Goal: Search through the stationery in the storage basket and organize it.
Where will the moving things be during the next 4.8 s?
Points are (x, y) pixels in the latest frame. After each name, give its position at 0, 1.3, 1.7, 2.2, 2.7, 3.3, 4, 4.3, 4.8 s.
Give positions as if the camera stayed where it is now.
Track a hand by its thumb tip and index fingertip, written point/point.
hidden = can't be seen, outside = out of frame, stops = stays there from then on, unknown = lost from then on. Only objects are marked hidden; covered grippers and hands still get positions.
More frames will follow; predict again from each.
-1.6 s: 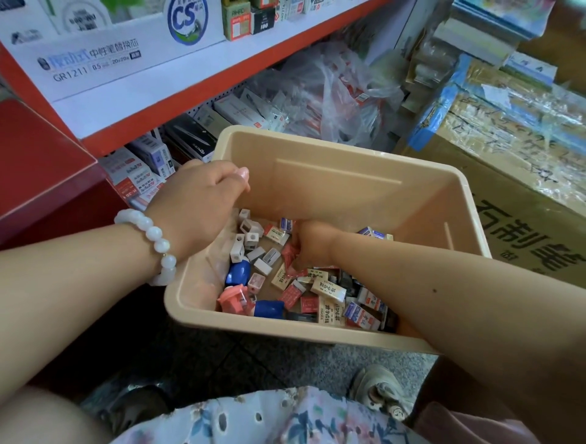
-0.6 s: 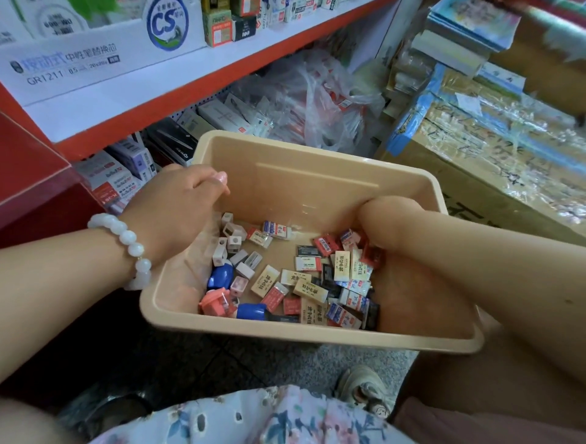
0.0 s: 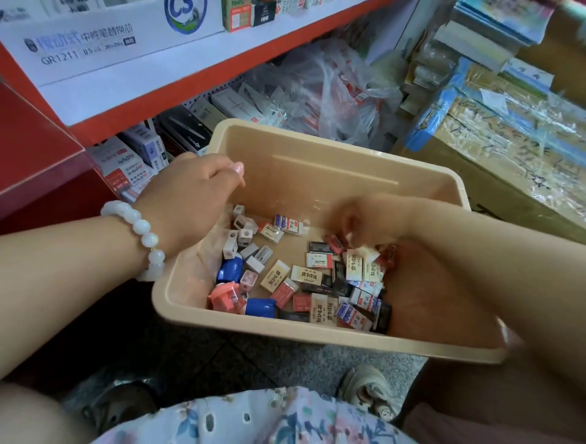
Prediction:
beige eraser: (366, 253) (386, 224) stops
small red eraser: (301, 301) (301, 301) (301, 301) (301, 301) (305, 304) (326, 284) (370, 303) stops
right hand: (354, 247)/(348, 243) (330, 304)/(298, 286) (330, 264)/(313, 250) (324, 292)/(310, 274) (311, 313)/(312, 298) (341, 281)/(333, 275) (295, 310)/(299, 306) (288, 317)/(301, 315) (295, 317)/(294, 314)

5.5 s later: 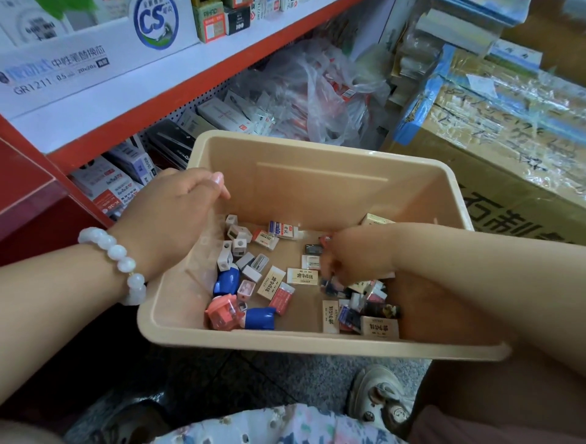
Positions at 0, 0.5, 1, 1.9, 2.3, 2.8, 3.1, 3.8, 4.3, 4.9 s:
pink rocket-shaped sharpener: (224, 312) (224, 312) (224, 312) (224, 312) (224, 312) (224, 312) (224, 312) (224, 312) (224, 312) (241, 312)
pair of beige and red erasers: (277, 290) (279, 292) (325, 270) hidden hidden hidden hidden hidden hidden hidden
right hand: (338, 284)/(324, 279) (288, 305)/(259, 271) (335, 285)/(323, 256) (270, 250)/(258, 221) (269, 257)/(266, 239) (384, 268)/(365, 258) (301, 286)/(285, 260) (265, 317)/(274, 314) (249, 291)/(251, 290) (254, 316)/(242, 301)

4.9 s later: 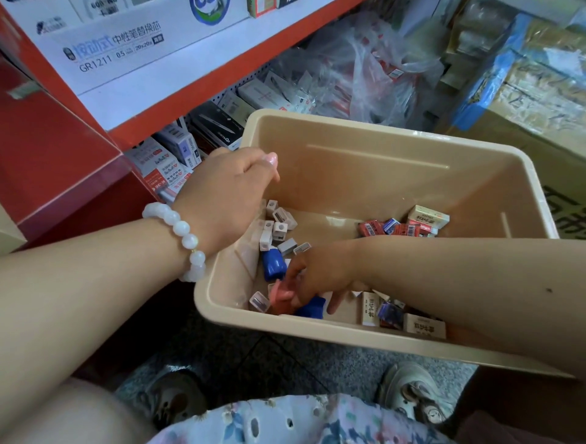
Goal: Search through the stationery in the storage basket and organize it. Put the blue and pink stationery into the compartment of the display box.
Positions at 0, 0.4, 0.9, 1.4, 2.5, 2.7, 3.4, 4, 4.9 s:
pink rocket-shaped sharpener: (282, 298) (262, 295) (272, 294) (260, 291) (289, 149) (283, 146) (280, 138) (67, 7) hidden
blue rocket-shaped sharpener: (310, 308) (309, 306) (295, 303) (286, 291) (279, 178) (283, 177) (269, 171) (91, 105) hidden
blue rocket-shaped sharpener: (274, 265) (274, 265) (274, 265) (274, 265) (274, 265) (267, 263) (316, 194) hidden hidden
left hand: (271, 151)/(284, 176) (271, 150)/(285, 177) (271, 152)/(284, 178) (271, 152)/(284, 174) (328, 193)/(322, 122) (328, 186)/(314, 114) (328, 168)/(303, 98) outside/(119, 33) unknown
right hand: (295, 302)/(282, 287) (258, 284)/(282, 288) (268, 287)/(269, 287) (257, 289)/(254, 294) (304, 209)/(292, 222) (269, 267)/(285, 252) (312, 225)/(318, 183) (270, 83)/(225, 52) unknown

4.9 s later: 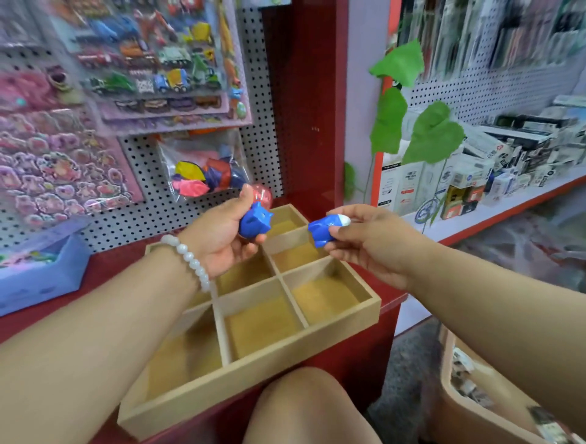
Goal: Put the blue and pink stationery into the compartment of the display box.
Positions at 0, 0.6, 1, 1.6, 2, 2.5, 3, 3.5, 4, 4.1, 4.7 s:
pink rocket-shaped sharpener: (260, 196) (265, 209) (274, 208) (278, 215) (277, 217) (277, 221) (276, 220) (275, 226) stops
blue rocket-shaped sharpener: (255, 222) (254, 231) (261, 222) (261, 227) (258, 224) (258, 223) (256, 223) (257, 220) (268, 212) (267, 214) (271, 226)
blue rocket-shaped sharpener: (327, 229) (295, 208) (290, 218) (287, 224) stops
left hand: (253, 183)/(268, 212) (272, 221)/(270, 206) (280, 216)/(263, 215) (280, 227)/(276, 210) (280, 226)/(280, 214) (282, 217)/(281, 209) (277, 222)/(281, 212) (276, 210)/(271, 210) (272, 212)/(278, 205) (271, 214)/(275, 207) (274, 226)/(276, 219)
right hand: (328, 229)/(323, 218) (297, 210)/(300, 199) (290, 218)/(291, 210) (301, 221)/(291, 219) (303, 222)/(292, 220) (303, 222)/(293, 219) (302, 223)/(293, 219) (303, 222)/(293, 219) (295, 219)/(290, 216) stops

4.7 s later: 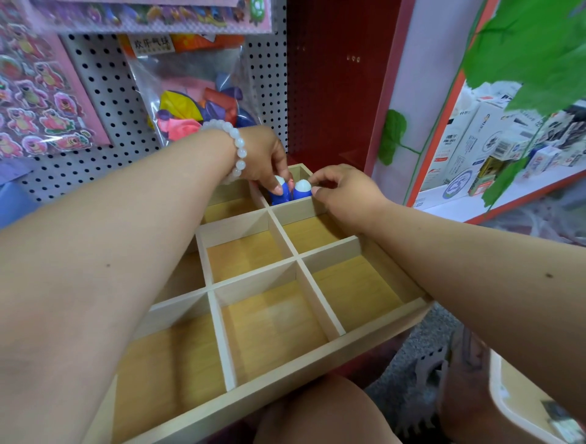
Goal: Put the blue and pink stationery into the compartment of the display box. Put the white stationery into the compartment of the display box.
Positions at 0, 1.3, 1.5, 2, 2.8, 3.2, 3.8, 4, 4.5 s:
bunch of small white sharpeners: hidden (477, 349) (477, 349) (466, 353) (467, 355) (465, 354) (463, 353) (467, 352) (475, 351)
left hand: (285, 191)/(287, 182) (532, 293)/(521, 311) (509, 285)/(514, 294) (506, 284)/(517, 298) (510, 286)/(514, 297) stops
right hand: (312, 183)/(305, 178) (515, 346)/(524, 351) (493, 364)/(499, 365) (468, 373)/(459, 338) (475, 379)/(463, 350) (470, 381)/(458, 344) (477, 379)/(455, 334) (478, 376)/(466, 337) (489, 361)/(477, 332)

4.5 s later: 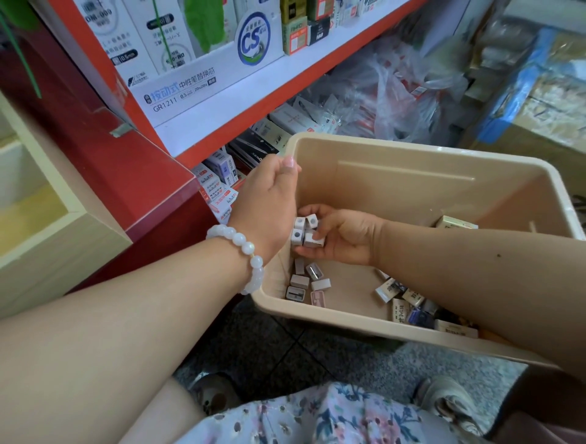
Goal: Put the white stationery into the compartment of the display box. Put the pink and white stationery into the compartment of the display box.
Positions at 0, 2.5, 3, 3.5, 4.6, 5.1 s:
bunch of small white sharpeners: (308, 232) outside outside outside hidden hidden
bunch of small pink and white sharpeners: (308, 284) (308, 284) (308, 284) (308, 284) (306, 291) (303, 298)
right hand: (310, 239)/(299, 215) outside outside (349, 147)/(345, 190) (297, 239)/(294, 285) (290, 284)/(293, 293)

